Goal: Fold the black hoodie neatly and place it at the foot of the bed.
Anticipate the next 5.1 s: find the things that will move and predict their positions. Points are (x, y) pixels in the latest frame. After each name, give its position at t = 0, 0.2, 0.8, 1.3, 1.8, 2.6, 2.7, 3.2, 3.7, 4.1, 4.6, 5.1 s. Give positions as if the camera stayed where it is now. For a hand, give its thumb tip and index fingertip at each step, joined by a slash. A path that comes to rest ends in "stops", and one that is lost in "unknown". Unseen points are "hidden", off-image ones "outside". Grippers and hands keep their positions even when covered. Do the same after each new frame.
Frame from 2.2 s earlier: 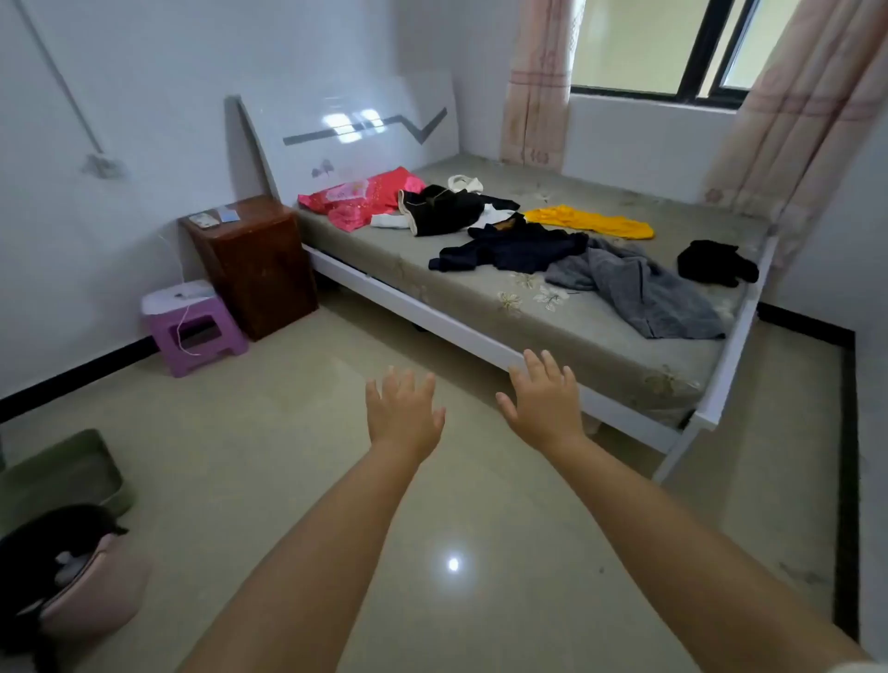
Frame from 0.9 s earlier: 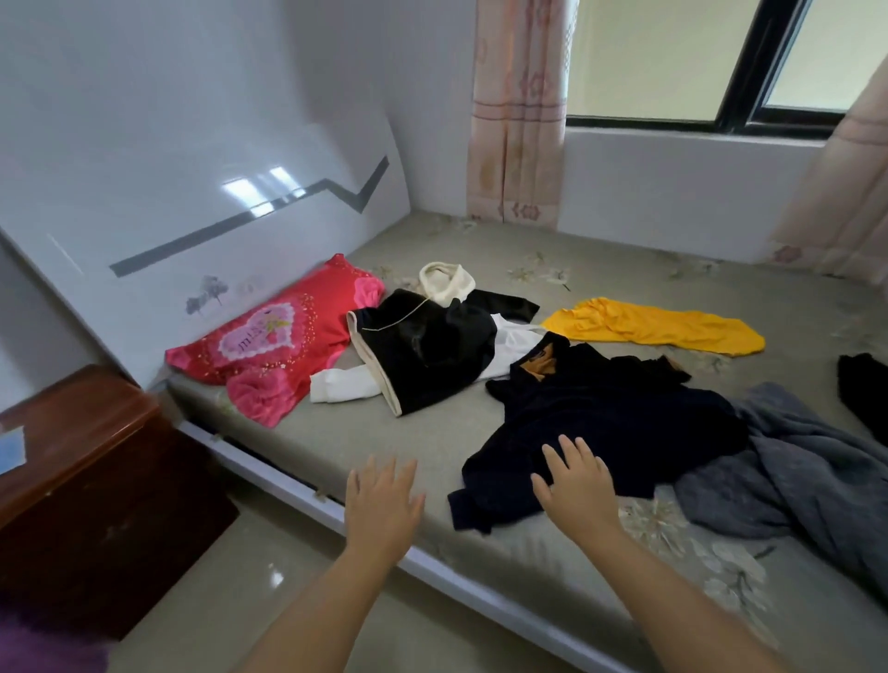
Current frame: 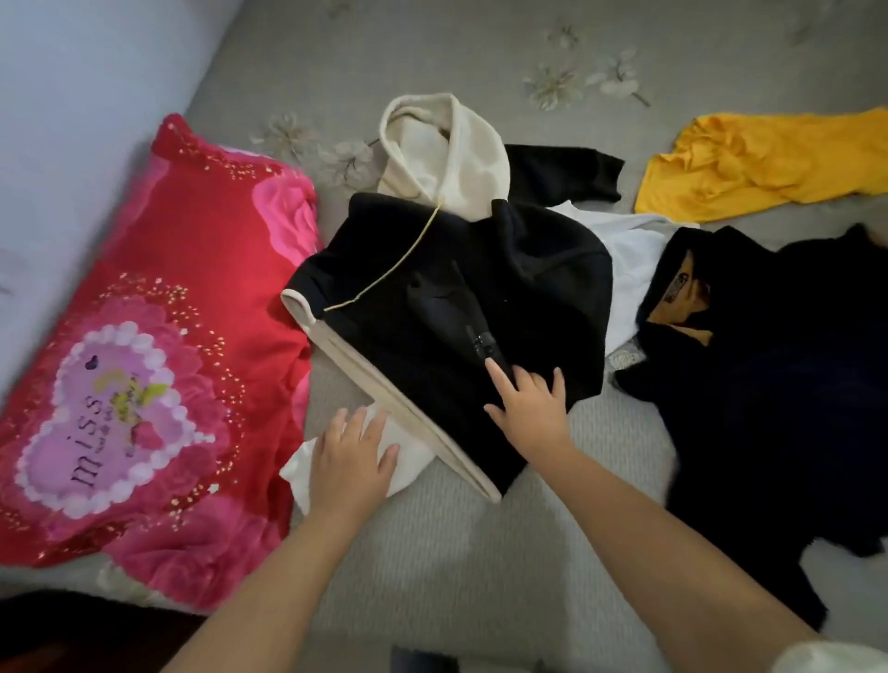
black hoodie with cream hood: (451, 312) (450, 311) (490, 293) (495, 290) (484, 300) (514, 331) (508, 335) (531, 300) (522, 317) (564, 266) (854, 172) hidden
left hand: (396, 458)/(378, 445) (427, 401)/(417, 382) (631, 317)/(632, 276) (433, 250)/(423, 215) (438, 238)/(442, 217) (565, 231)/(541, 194) (545, 234)/(535, 194) (527, 211)/(514, 174) (530, 230)/(532, 187) (542, 166)/(571, 132) outside unknown
right hand: (489, 414)/(492, 364) (533, 408)/(513, 358) (801, 312)/(802, 294) (541, 217)/(560, 174) (575, 191)/(582, 180) (610, 286)/(595, 272) (589, 302)/(601, 275) (648, 270)/(698, 226) (633, 313)/(647, 274) (681, 249)/(726, 170) outside unknown

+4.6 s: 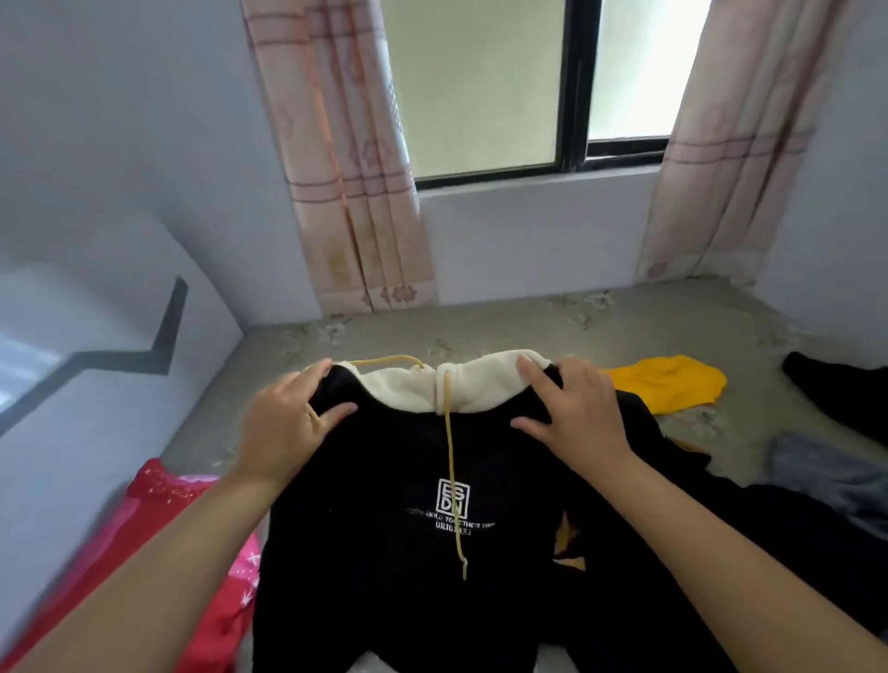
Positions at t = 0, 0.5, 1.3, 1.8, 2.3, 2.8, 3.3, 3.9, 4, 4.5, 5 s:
black hoodie with cream hood: (423, 513) hidden outside outside outside (428, 600) outside outside (518, 656) (516, 634) (561, 620)

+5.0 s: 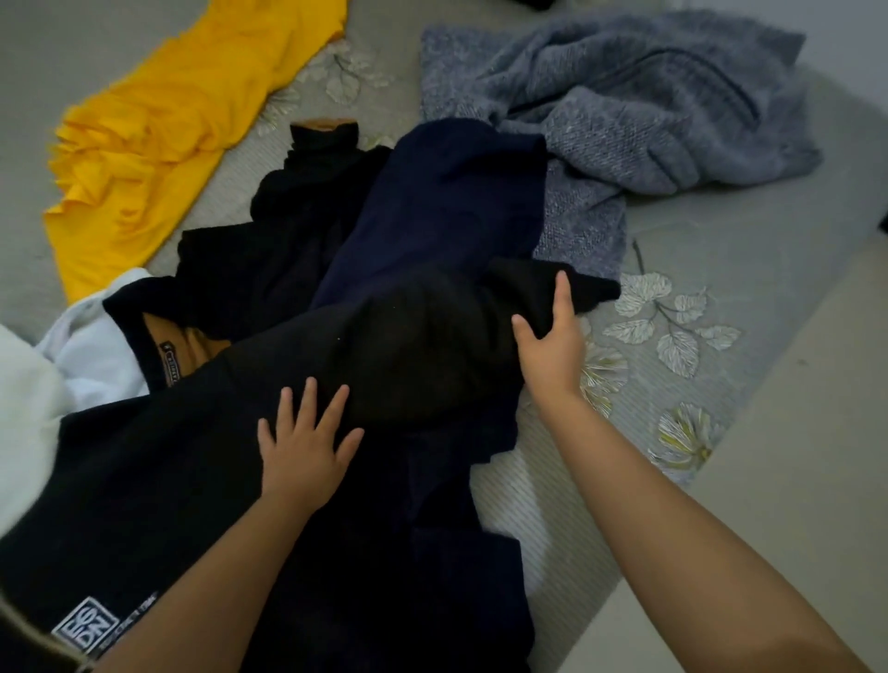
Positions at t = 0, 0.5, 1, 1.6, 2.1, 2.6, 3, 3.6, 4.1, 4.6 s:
black hoodie with cream hood: (153, 562) outside outside outside outside outside outside outside outside outside
left hand: (354, 420)/(336, 374) (76, 599)/(37, 562) outside outside outside outside unknown
right hand: (518, 312)/(567, 266) (132, 467)/(91, 386) outside (212, 623)/(155, 604) outside/(130, 663) outside outside outside outside (325, 534)/(321, 466)

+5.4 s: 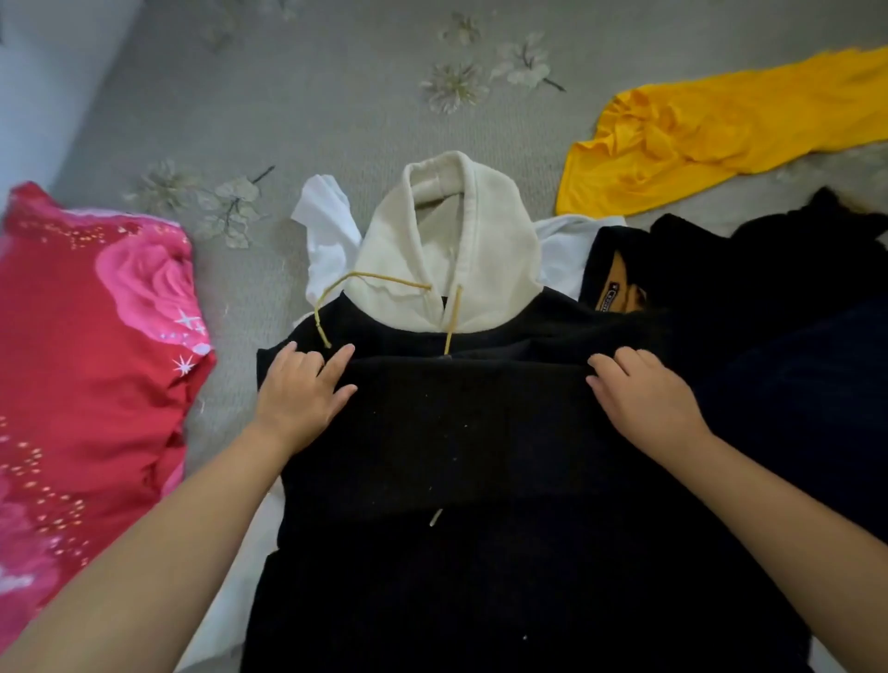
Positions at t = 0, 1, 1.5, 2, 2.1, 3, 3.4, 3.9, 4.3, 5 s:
black hoodie with cream hood: (465, 486) (439, 431) (445, 409) (418, 406) (413, 432) (470, 574) (464, 605) outside outside outside
left hand: (346, 402)/(337, 356) (395, 299)/(364, 293) (395, 303)/(371, 292) (327, 278)/(318, 267) (292, 285)/(287, 281) (441, 652)/(421, 583) outside outside outside outside
right hand: (594, 391)/(606, 381) (487, 217)/(500, 196) (453, 204)/(478, 184) (427, 250)/(425, 205) (436, 302)/(425, 263) (534, 633)/(531, 564) outside outside outside outside

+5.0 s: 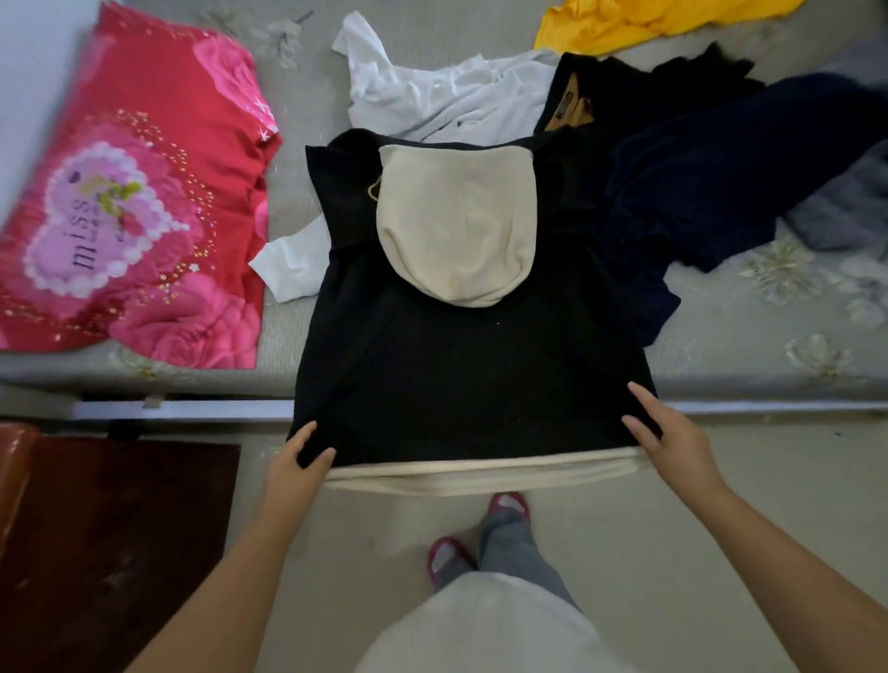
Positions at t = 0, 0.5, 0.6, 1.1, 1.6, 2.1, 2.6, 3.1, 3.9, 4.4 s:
black hoodie with cream hood: (465, 312) (462, 212) (465, 206) (454, 213) (456, 220) (449, 205) (454, 206) (452, 207) (595, 117) outside
left hand: (331, 452)/(314, 421) (315, 144)/(319, 144) (325, 125)/(309, 138) (354, 145)/(321, 139) (343, 161)/(313, 148) (349, 167)/(322, 151) (350, 203)/(314, 182) (355, 190)/(338, 175) (528, 40)/outside outside
right hand: (623, 420)/(628, 377) (615, 128)/(638, 129) (606, 115)/(628, 122) (542, 130)/(556, 138) (538, 139)/(559, 154) (537, 137)/(561, 109) (545, 193)/(577, 165) (543, 189)/(561, 159) (717, 107)/(820, 48) unknown

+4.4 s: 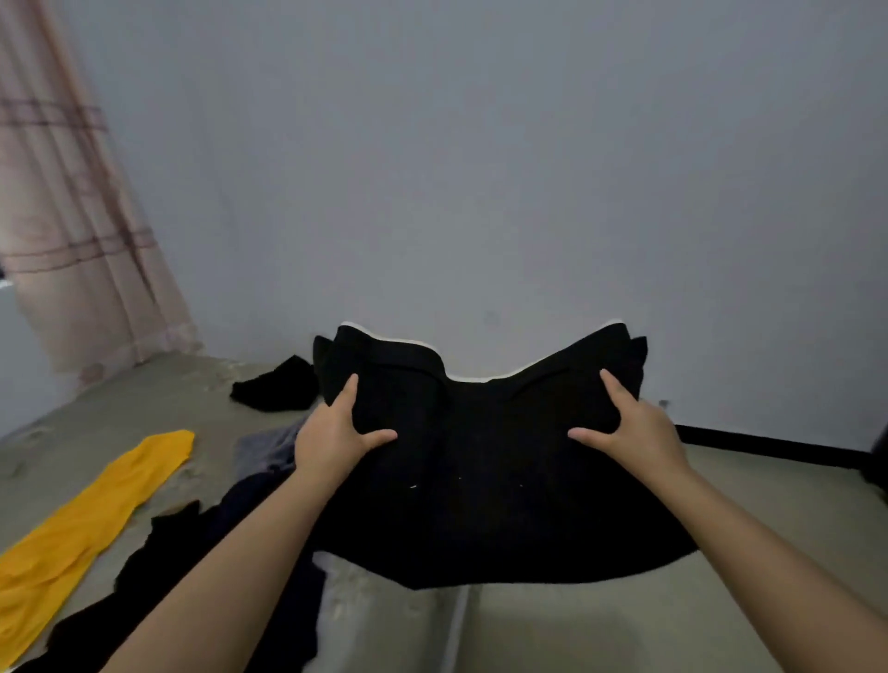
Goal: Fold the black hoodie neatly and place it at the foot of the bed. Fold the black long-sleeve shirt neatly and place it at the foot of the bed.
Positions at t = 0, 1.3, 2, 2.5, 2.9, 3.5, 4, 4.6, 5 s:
black hoodie with cream hood: (486, 472) (558, 219) (421, 240) (336, 260) (275, 292) (198, 348) (144, 387) (137, 395) (137, 395)
left hand: (398, 426)/(350, 366) (519, 211)/(495, 189) (397, 228)/(373, 215) (326, 244)/(300, 234) (266, 268)/(239, 261) (159, 330)/(126, 327) (121, 370)/(95, 372) (170, 368)/(155, 377) (254, 356)/(260, 368)
right hand: (565, 428)/(602, 364) (583, 196)/(596, 172) (435, 211)/(433, 195) (352, 220)/(345, 207) (282, 245)/(269, 236) (200, 309)/(190, 302) (175, 351)/(173, 344) (183, 354)/(174, 350) (223, 348)/(212, 358)

